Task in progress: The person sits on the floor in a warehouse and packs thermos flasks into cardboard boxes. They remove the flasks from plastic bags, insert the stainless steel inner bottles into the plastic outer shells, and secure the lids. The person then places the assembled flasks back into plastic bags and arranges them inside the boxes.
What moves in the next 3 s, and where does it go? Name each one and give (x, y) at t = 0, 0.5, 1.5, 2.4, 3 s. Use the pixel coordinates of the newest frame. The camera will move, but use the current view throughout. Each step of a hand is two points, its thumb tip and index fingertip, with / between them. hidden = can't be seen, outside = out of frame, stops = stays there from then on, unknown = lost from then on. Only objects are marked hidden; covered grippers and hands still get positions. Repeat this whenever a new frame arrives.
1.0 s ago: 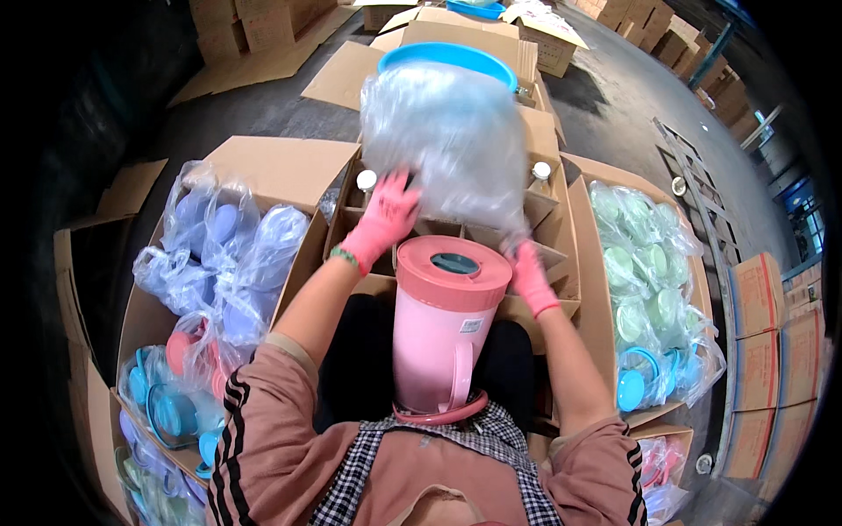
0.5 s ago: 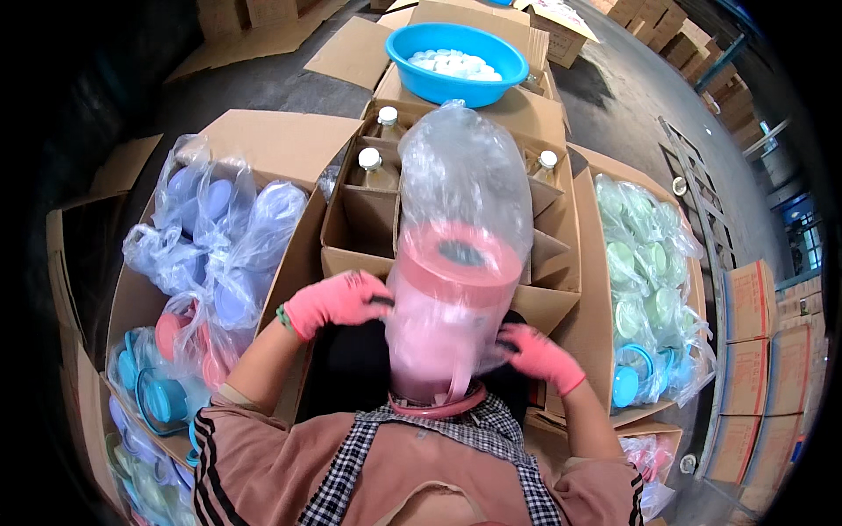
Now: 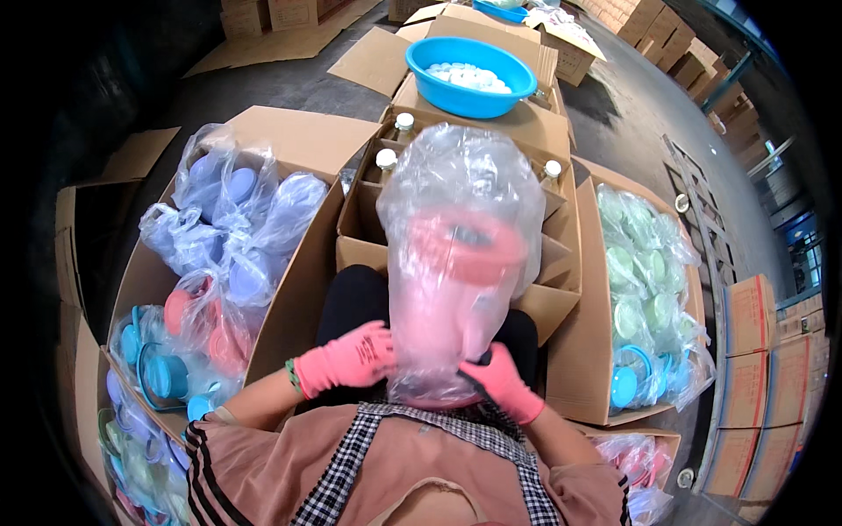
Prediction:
pink thermos flask: (449, 310) (477, 270) (474, 357) (61, 214) (128, 271)
clear plastic bag: (457, 256) (470, 227) (475, 301) (67, 232) (131, 258)
left hand: (387, 368)/(404, 361) (394, 398)/(400, 372) (420, 341)/(422, 261) (101, 284)/(103, 250) (158, 290)/(149, 295)
right hand: (457, 363)/(466, 348) (497, 346)/(518, 323) (585, 377)/(603, 340) (74, 217)/(74, 182) (131, 303)/(135, 292)

